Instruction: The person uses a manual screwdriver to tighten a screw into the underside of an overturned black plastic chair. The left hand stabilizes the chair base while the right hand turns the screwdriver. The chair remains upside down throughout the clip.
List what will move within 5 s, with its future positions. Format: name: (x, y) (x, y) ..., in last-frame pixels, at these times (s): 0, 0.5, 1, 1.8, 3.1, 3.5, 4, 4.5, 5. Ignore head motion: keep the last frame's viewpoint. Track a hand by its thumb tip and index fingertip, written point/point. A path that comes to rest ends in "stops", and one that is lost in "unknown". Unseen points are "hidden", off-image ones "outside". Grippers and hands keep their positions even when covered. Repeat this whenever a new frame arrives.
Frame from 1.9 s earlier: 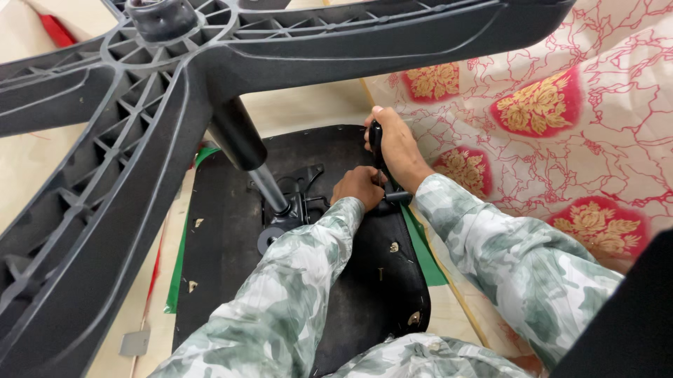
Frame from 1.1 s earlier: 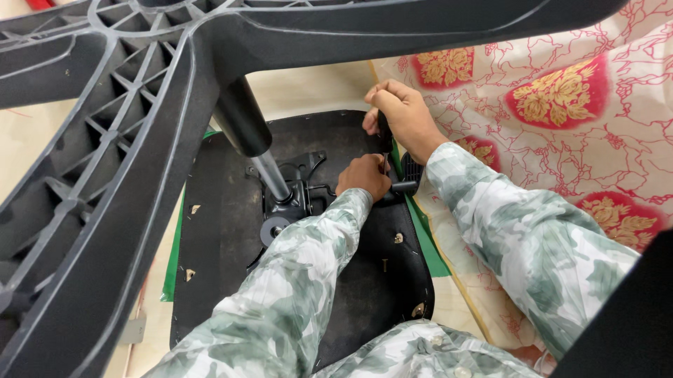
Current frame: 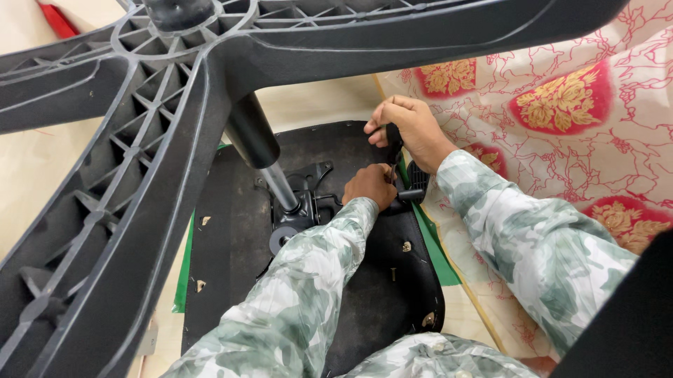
right hand: (382, 110)/(378, 119) (401, 88)/(395, 117) (382, 105)/(383, 121) (396, 96)/(386, 111) (385, 109)/(375, 115) (391, 93)/(381, 112) (376, 107)/(378, 116) (388, 93)/(386, 109) (375, 106)/(390, 120)

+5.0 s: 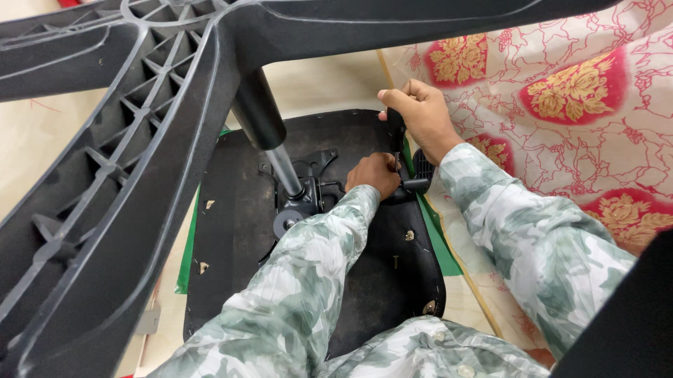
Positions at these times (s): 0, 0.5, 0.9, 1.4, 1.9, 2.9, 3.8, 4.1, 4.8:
black-handled screwdriver: (395, 135) (409, 137) (400, 132) (396, 134) (408, 135) (402, 134) (399, 130) (409, 132) (405, 131)
right hand: (384, 91)/(399, 106) (403, 89)/(401, 111) (409, 85)/(392, 98) (384, 95)/(406, 107) (410, 78)/(393, 105) (397, 95)/(394, 104) (403, 85)/(394, 100) (408, 89)/(411, 99) (414, 72)/(402, 100)

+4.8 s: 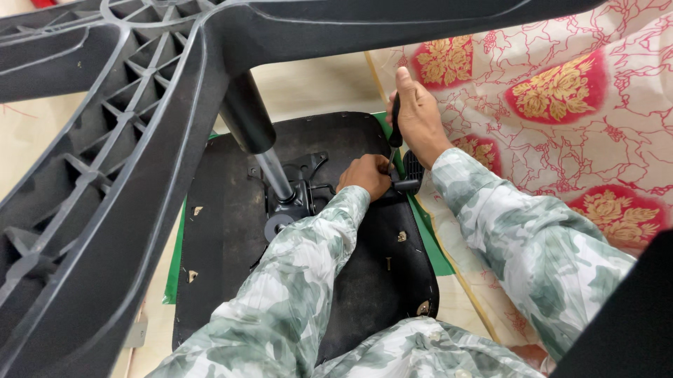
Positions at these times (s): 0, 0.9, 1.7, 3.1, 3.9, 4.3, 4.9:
right hand: (403, 74)/(392, 102) (408, 88)/(390, 97) (385, 91)/(376, 105) (389, 96)/(399, 107) (400, 81)/(382, 103) (391, 88)/(377, 108) (399, 88)/(377, 92)

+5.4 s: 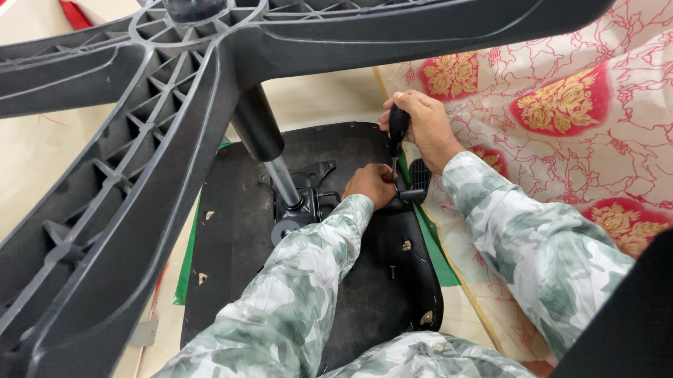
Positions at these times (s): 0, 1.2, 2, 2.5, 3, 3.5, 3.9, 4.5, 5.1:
right hand: (400, 95)/(388, 106) (410, 99)/(392, 108) (400, 103)/(393, 102) (404, 95)/(390, 106) (389, 107)/(403, 115) (384, 90)/(384, 125) (400, 95)/(387, 114) (387, 112)/(385, 118) (391, 90)/(387, 119)

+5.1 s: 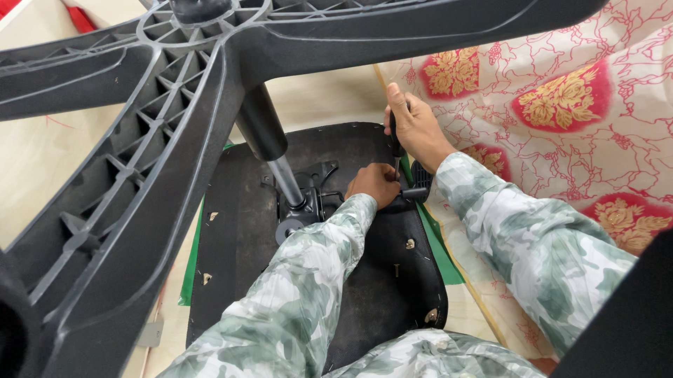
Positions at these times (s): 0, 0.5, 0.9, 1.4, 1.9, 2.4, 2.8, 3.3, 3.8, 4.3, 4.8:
left hand: (395, 185)/(396, 176) (396, 183)/(397, 177) (394, 185)/(396, 179) (396, 186)/(395, 178) (394, 183)/(395, 176) (388, 183)/(398, 176) (395, 188)/(398, 180) (393, 177)/(395, 157) (398, 183)/(385, 153) (383, 171)/(385, 160) (390, 176)/(393, 163)
right hand: (392, 88)/(388, 117) (382, 105)/(379, 120) (381, 114)/(381, 115) (400, 85)/(393, 117) (388, 100)/(381, 114) (383, 106)/(396, 115) (396, 91)/(393, 114) (404, 92)/(396, 109) (394, 94)/(387, 110) (399, 101)/(398, 106) (409, 89)/(395, 106)

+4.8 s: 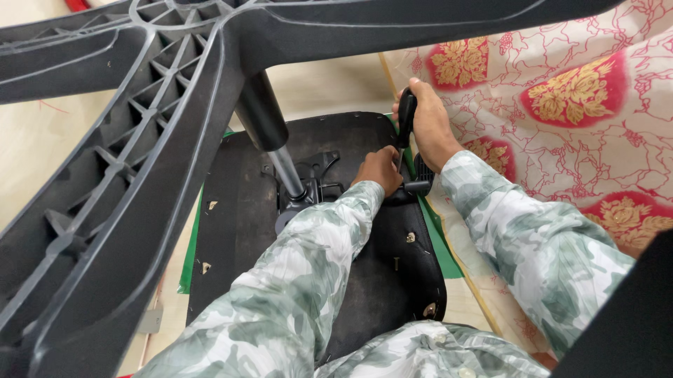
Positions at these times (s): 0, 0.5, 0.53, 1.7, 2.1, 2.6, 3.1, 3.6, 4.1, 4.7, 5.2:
left hand: (392, 169)/(396, 155) (397, 172)/(396, 165) (397, 172)/(396, 164) (391, 172)/(395, 170) (398, 180)/(395, 171) (393, 175)/(395, 172) (391, 173)/(395, 170) (391, 170)/(395, 169) (392, 173)/(397, 167) (392, 176)/(396, 169) (397, 171)/(404, 158)
right hand: (416, 79)/(401, 97) (394, 91)/(394, 104) (393, 91)/(394, 104) (395, 94)/(400, 105) (395, 87)/(391, 110) (405, 89)/(393, 101) (384, 92)/(397, 104) (416, 80)/(395, 96) (403, 89)/(406, 102) (405, 86)/(393, 100) (410, 84)/(399, 103)

